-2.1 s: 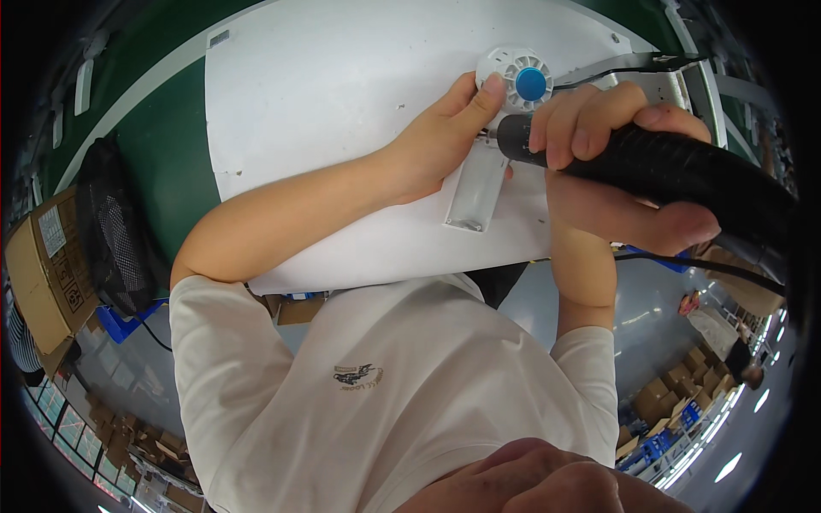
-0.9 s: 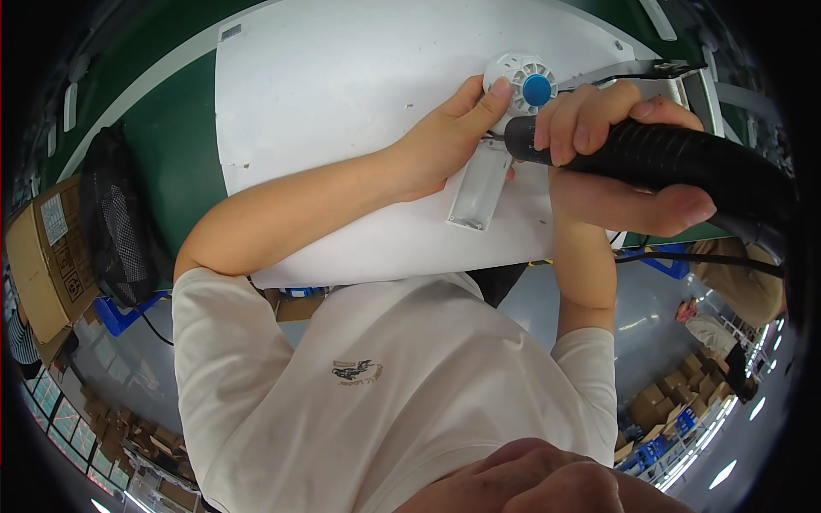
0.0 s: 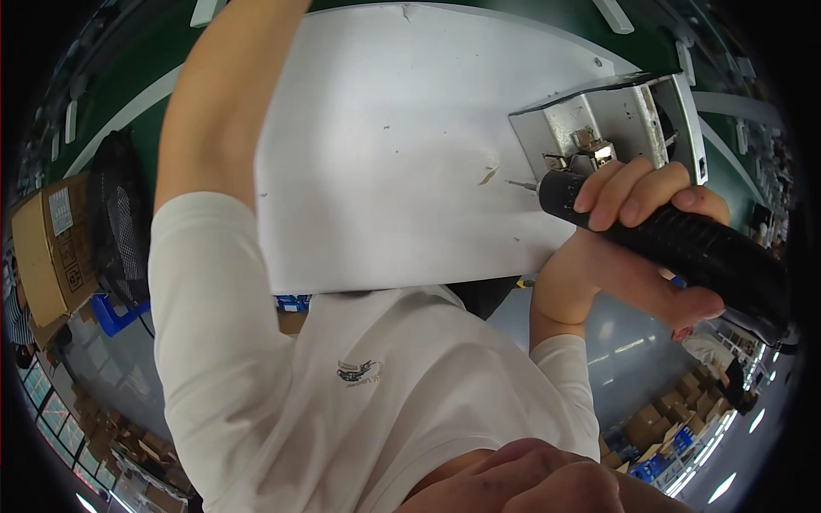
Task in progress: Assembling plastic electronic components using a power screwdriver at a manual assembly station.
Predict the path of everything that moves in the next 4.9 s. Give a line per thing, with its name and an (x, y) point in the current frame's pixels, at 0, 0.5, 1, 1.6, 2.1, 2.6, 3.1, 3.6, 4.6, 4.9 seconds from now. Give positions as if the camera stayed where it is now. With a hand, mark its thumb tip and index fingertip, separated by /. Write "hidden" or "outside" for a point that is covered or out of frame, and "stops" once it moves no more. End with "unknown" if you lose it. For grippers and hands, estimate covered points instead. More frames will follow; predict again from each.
black power screwdriver: (667, 237) (628, 212) (610, 173) (653, 224) (680, 244) (611, 166) (683, 236) (688, 236) (612, 190) (598, 179)
white handheld fan: hidden (428, 124) (438, 135) (457, 133) (446, 130) (427, 133) (423, 75) outside stops
left hand: outside (486, 116)/(494, 105) (490, 118)/(490, 105) (480, 101)/(505, 128) (476, 96)/(505, 127) (479, 99)/(501, 120) (439, 42)/(426, 9) outside (498, 122)/(489, 99) (497, 123)/(482, 98)
right hand: (705, 351)/(696, 197) (681, 346)/(674, 188) (666, 267)/(603, 129) (709, 342)/(692, 186) (695, 371)/(713, 206) (669, 270)/(614, 123) (713, 353)/(707, 193) (705, 351)/(703, 198) (659, 315)/(621, 153) (649, 279)/(590, 139)

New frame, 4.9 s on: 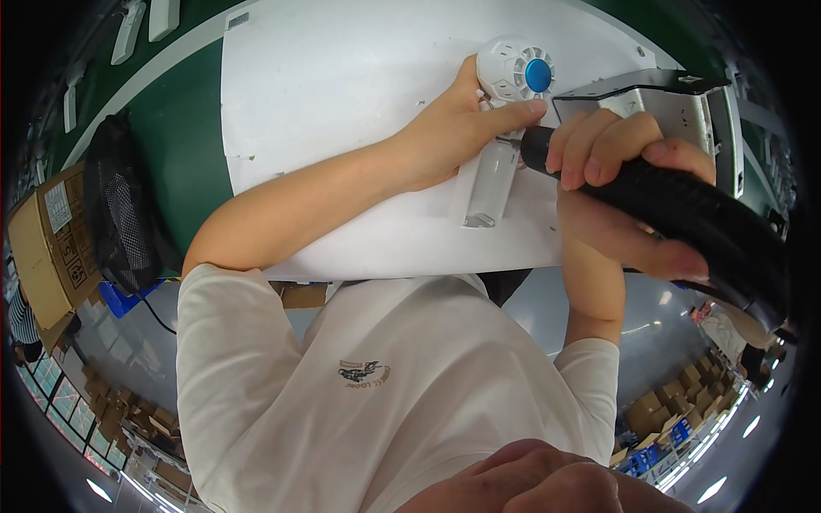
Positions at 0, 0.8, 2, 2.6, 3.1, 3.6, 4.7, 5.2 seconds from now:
black power screwdriver: (661, 199) (693, 227) (706, 272) (682, 204) (712, 246) (711, 282) (741, 329) (745, 304)
white handheld fan: (502, 135) (577, 150) (569, 145) (544, 145) (577, 157) (549, 167) hidden hidden
left hand: (537, 108)/(515, 75) (524, 66)/(540, 86) (538, 157)/(543, 103) (525, 154)/(531, 101) (534, 156)/(537, 103) (530, 158)/(540, 102) unknown
right hand: (693, 312)/(663, 155) (716, 367)/(726, 205) (708, 399)/(758, 244) (690, 311)/(673, 156) (733, 365)/(752, 212) (720, 393)/(751, 243) (709, 413)/(771, 285) (717, 425)/(768, 278)

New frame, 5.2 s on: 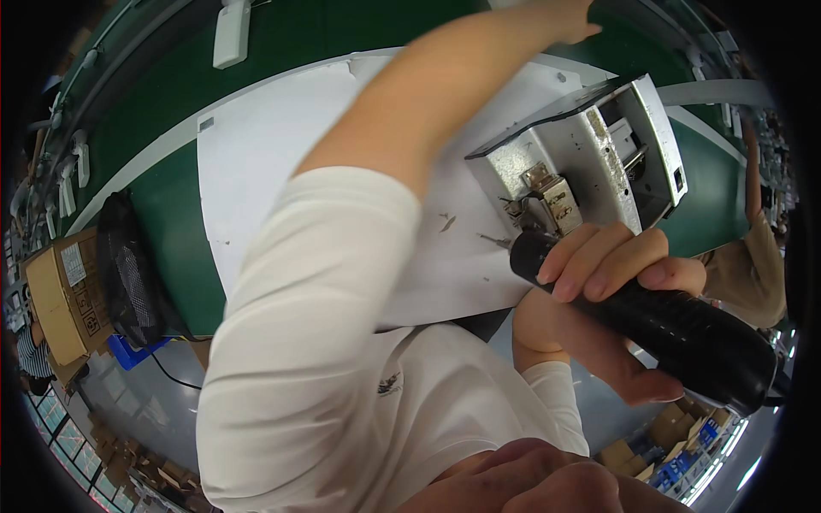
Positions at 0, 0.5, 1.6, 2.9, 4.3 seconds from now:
black power screwdriver: (648, 312) (668, 297) (650, 306) (619, 275) (599, 271)
left hand: (578, 32)/(576, 20) (576, 57)/(575, 48) (452, 193)/(453, 186) (546, 224)/(527, 109) (527, 304)/(521, 284)
right hand: (649, 433)/(664, 280) (687, 385)/(718, 268) (680, 388)/(705, 303) (645, 282)/(633, 261) (636, 276)/(611, 252)

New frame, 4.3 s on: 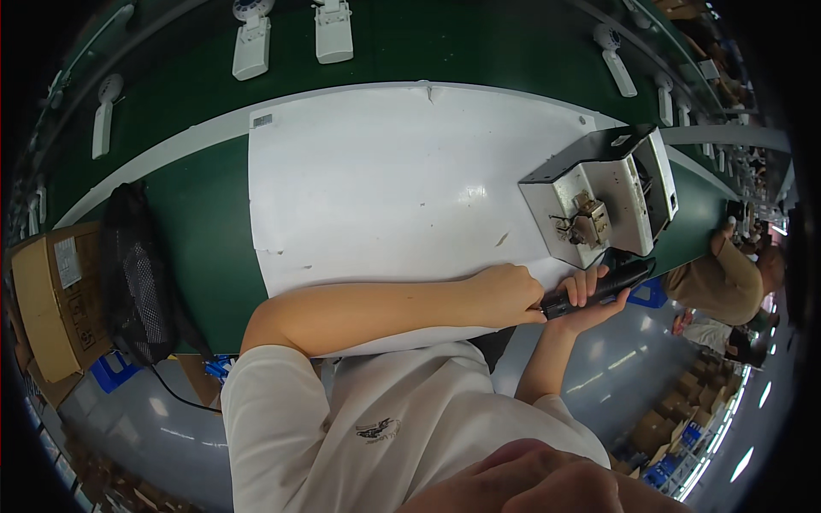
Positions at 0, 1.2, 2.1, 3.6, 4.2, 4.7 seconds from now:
left hand: (538, 319)/(530, 302) (614, 262)/(618, 258) (576, 129)/(579, 121) (570, 123)/(561, 114) (567, 125)/(559, 116) (576, 97)/(572, 83)

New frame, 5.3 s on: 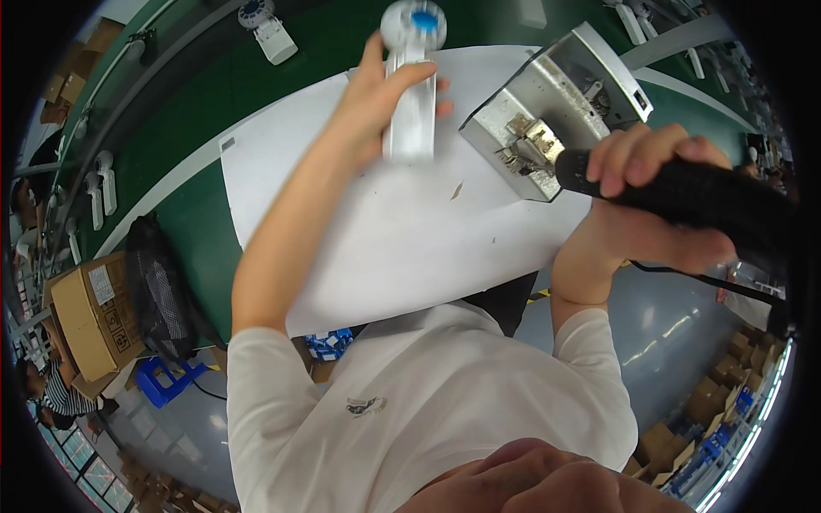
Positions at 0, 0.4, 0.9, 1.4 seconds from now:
black power screwdriver: (673, 190) (635, 169) (635, 203) (551, 179)
white handheld fan: (412, 82) (414, 170) (420, 173) (413, 174)
left hand: (444, 62)/(427, 39) (436, 143)/(435, 122) (431, 137)/(441, 121) (427, 130)/(436, 113)
right hand: (727, 301)/(703, 153) (711, 270)/(655, 127) (670, 319)/(656, 159) (649, 270)/(549, 130)

